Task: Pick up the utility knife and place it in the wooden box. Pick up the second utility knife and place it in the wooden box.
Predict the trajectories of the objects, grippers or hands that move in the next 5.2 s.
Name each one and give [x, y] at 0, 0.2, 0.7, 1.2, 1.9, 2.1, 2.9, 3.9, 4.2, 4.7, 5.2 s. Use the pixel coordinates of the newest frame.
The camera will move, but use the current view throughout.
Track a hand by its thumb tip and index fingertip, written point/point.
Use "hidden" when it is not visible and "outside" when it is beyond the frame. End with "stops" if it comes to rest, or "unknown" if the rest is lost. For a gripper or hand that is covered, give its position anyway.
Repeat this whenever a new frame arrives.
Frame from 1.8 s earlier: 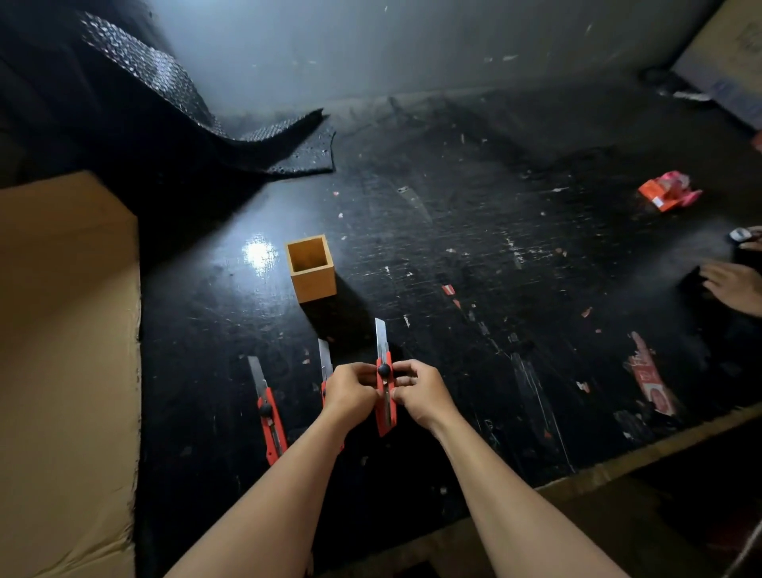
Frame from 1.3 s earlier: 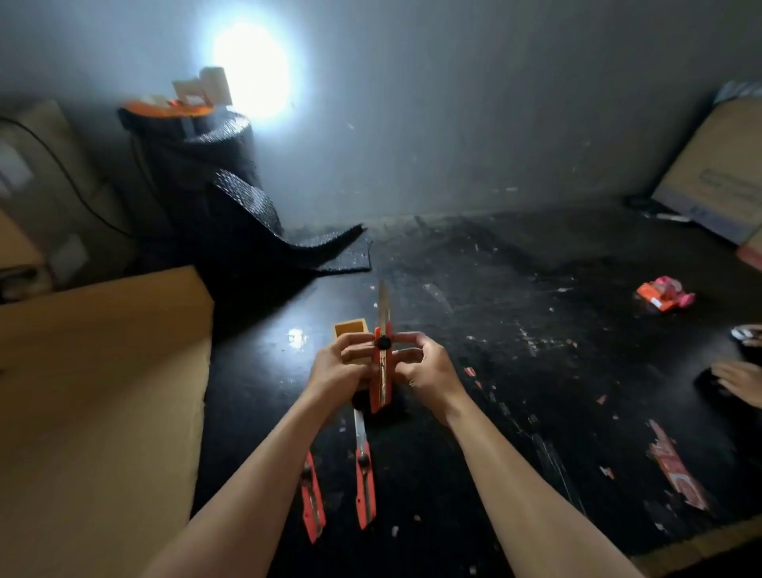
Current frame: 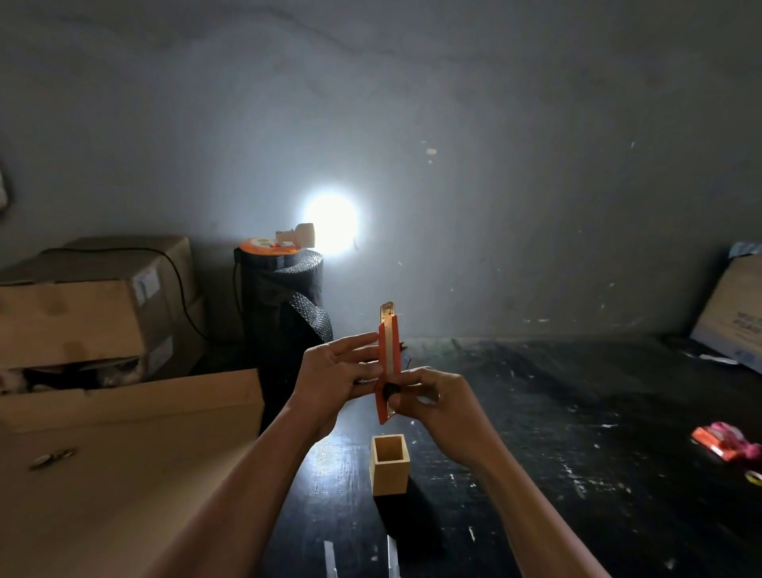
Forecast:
red utility knife: [388, 361] [387, 358] [397, 357] [405, 357] [414, 389] [414, 394] [392, 420] [404, 429] [404, 438] stops
red utility knife: [393, 563] [393, 563] [393, 563] [393, 563] [393, 563] [393, 563] [393, 563] [393, 563] [393, 563] outside [406, 558]
left hand: [378, 367]/[380, 339] [378, 365]/[379, 334] [389, 362]/[389, 330] [397, 360]/[398, 329] [396, 397]/[400, 372] [382, 411]/[385, 392] [399, 467]/[370, 435] [394, 476]/[368, 448] [394, 551]/[383, 521] outside outside/[406, 549]
right hand: [390, 395]/[385, 380] [383, 390]/[386, 371] [401, 391]/[394, 376] [407, 387]/[403, 371] [408, 364]/[414, 328] [411, 378]/[412, 344] [397, 422]/[389, 399] [409, 433]/[409, 415] [410, 508]/[405, 492] outside outside/[406, 559]

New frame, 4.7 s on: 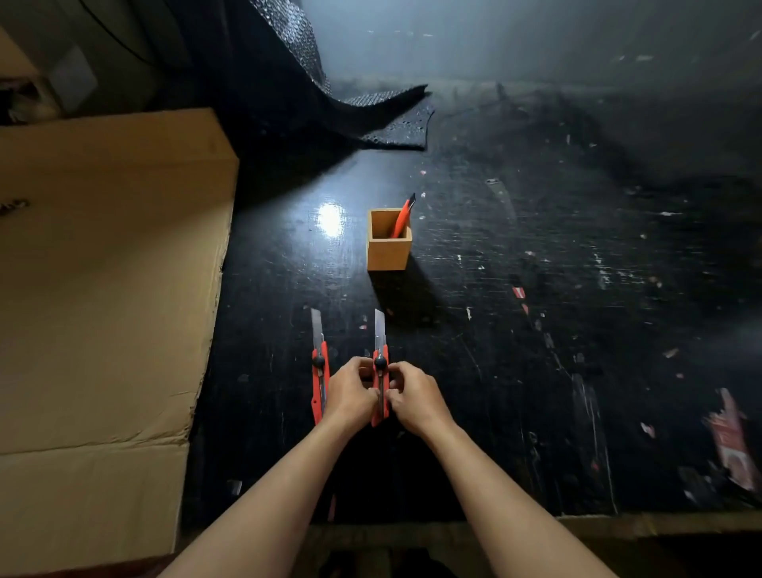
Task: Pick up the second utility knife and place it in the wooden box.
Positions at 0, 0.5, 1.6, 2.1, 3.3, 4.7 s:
red utility knife: [380, 374] [389, 344] [407, 37] outside outside [388, 192]
left hand: [381, 391]/[379, 366] [380, 358]/[391, 332] [384, 61]/outside [417, 19]/outside [420, 15]/outside [395, 244]/[376, 209]
right hand: [387, 390]/[383, 374] [397, 367]/[390, 342] [418, 42]/[406, 9] [435, 81]/[415, 49] [432, 61]/[436, 27] [399, 188]/[390, 179]

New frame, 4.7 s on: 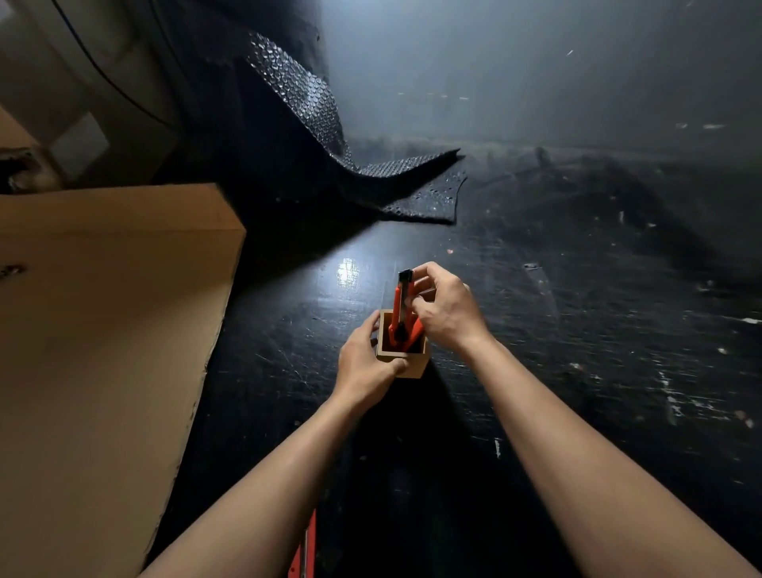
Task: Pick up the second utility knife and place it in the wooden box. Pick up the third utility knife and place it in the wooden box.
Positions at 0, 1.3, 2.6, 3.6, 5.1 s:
red utility knife: [402, 310] [392, 373] [392, 373] hidden hidden
red utility knife: [306, 548] [288, 567] outside hidden hidden
left hand: [408, 364]/[389, 314] [292, 549]/[290, 511] outside/[329, 521] [452, 521]/[566, 376] unknown
right hand: [417, 297]/[408, 286] [341, 532]/[331, 504] outside/[349, 516] [499, 507]/[505, 524] [476, 545]/[485, 459]

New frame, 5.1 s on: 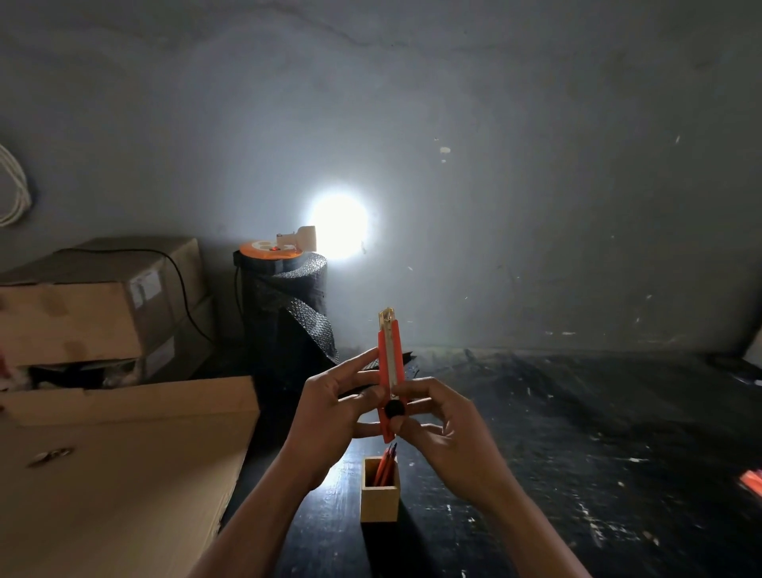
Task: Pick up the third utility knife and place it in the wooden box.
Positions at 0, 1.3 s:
red utility knife: [391, 375] [382, 434]
left hand: [382, 387]/[390, 348] [375, 479]/[356, 451]
right hand: [390, 412]/[389, 392] [386, 417]/[384, 411]

